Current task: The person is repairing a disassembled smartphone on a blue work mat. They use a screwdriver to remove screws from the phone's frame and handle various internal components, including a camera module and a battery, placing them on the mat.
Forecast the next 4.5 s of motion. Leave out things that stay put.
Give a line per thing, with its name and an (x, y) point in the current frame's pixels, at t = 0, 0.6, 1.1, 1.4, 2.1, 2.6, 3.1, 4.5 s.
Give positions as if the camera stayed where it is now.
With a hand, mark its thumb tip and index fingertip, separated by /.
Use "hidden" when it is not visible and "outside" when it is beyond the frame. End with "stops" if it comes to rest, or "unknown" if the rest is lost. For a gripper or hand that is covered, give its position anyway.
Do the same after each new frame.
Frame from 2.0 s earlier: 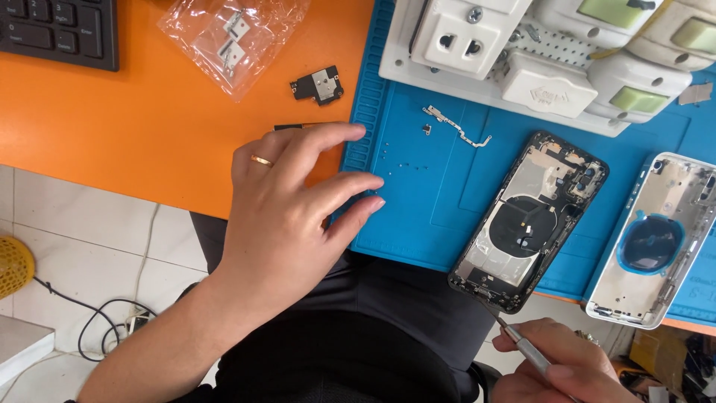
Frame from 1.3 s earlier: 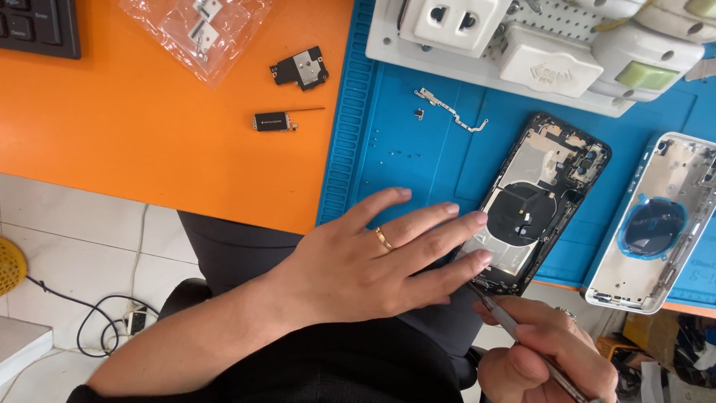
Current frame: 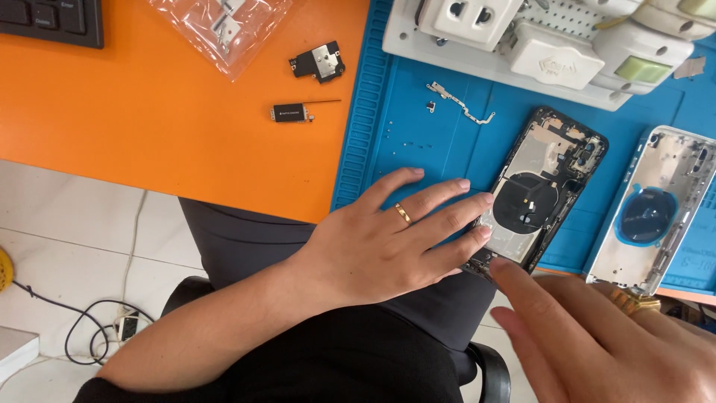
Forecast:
silver precision screwdriver: hidden (501, 280) (486, 262) (443, 222) (516, 251) (528, 303) (527, 305) hidden
left hand: (468, 248)/(479, 228) (467, 252)/(481, 225) (421, 261)/(408, 167) (415, 239)/(398, 168) (414, 235)/(408, 178) (472, 281)/(483, 243) (470, 270)/(485, 240) (419, 238)/(402, 175)
right hand: (504, 317)/(490, 278) (514, 328)/(502, 292) (496, 314)/(489, 267) (443, 248)/(454, 230) (519, 287)/(530, 246) (530, 312)/(545, 312) (513, 334)/(541, 301) (533, 326)/(512, 280)

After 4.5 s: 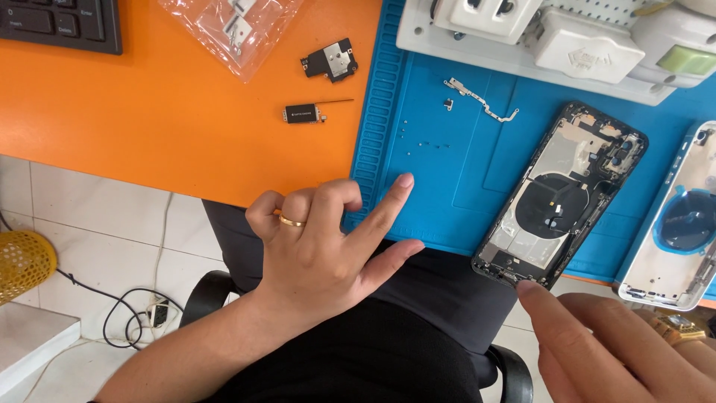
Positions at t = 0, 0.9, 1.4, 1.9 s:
left hand: (423, 241)/(403, 176) (412, 241)/(395, 173) (428, 266)/(416, 193) (490, 313)/(496, 230)
right hand: (547, 335)/(524, 286) (551, 340)/(524, 287) (554, 334)/(523, 291) (542, 352)/(523, 290)

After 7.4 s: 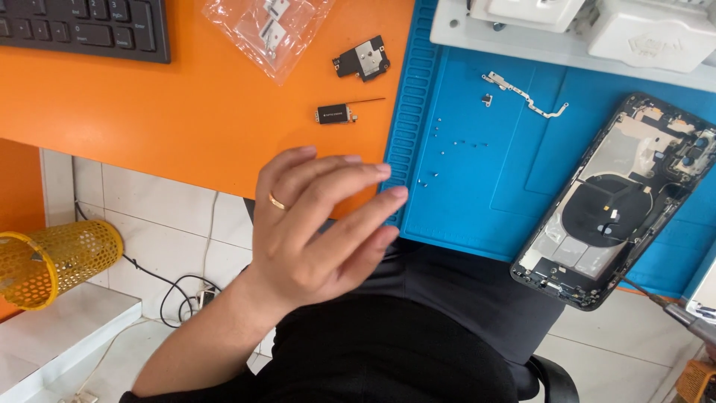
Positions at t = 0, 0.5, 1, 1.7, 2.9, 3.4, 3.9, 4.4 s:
silver precision screwdriver: hidden hidden (634, 380) (632, 367) hidden (565, 316) (582, 325) (548, 260)
left hand: (393, 228)/(403, 195) (438, 242)/(436, 180) (464, 286)/(468, 233) (506, 282)/(517, 254) (500, 255)/(509, 249) (507, 253)/(511, 248) (510, 262)/(519, 248) (459, 265)/(443, 181)

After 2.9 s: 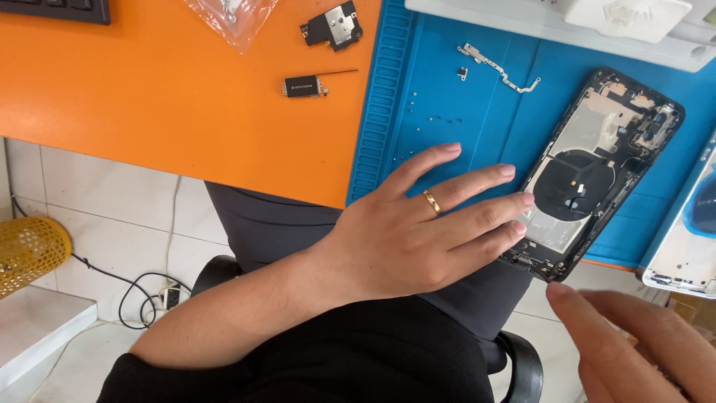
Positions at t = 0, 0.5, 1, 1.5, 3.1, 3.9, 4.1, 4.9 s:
silver precision screwdriver: hidden (559, 289) (574, 297) (550, 234) hidden hidden hidden hidden
blue silicone work mat: (559, 121) (559, 121) (559, 121) (559, 121) (559, 121) (559, 121) (559, 121) (545, 155)
left hand: (506, 231)/(514, 224) (515, 228)/(518, 222) (516, 237)/(525, 223) (473, 241)/(457, 154) (282, 312)/(311, 284) outside/(334, 391) outside (406, 288)/(410, 267)
right hand: (584, 341)/(547, 290) (586, 337)/(559, 299) (567, 360)/(565, 303) (554, 286)/(562, 225) unknown

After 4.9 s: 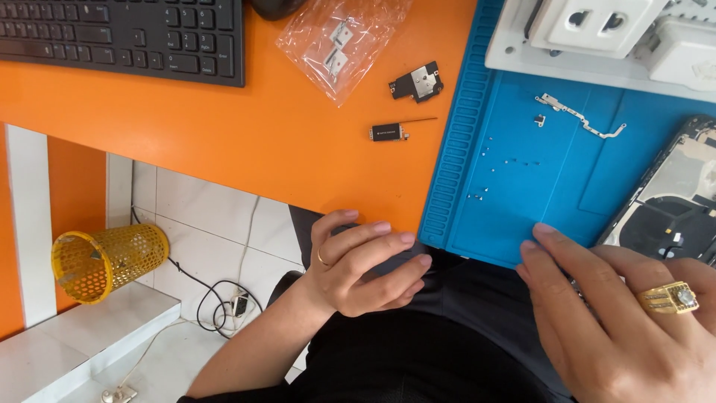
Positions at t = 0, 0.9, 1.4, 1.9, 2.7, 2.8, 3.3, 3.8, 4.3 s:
blue silicone work mat: (587, 168) (567, 154) (564, 154) (563, 148) (557, 154) (558, 153) (561, 159) (553, 173) (553, 173)
left hand: (420, 279)/(426, 260) (480, 295)/(473, 212) (496, 302)/(482, 195) (454, 277)/(438, 212) (532, 362)/(545, 298) (532, 358)/(542, 305) (457, 239)/(456, 186) unknown
right hand: (519, 281)/(530, 253) (511, 269)/(525, 244) (506, 268)/(516, 246) (514, 260)/(524, 241) (497, 274)/(514, 247) (499, 276)/(514, 249) (485, 267)/(502, 248) (549, 233)/(556, 194) (548, 194)/(554, 161)

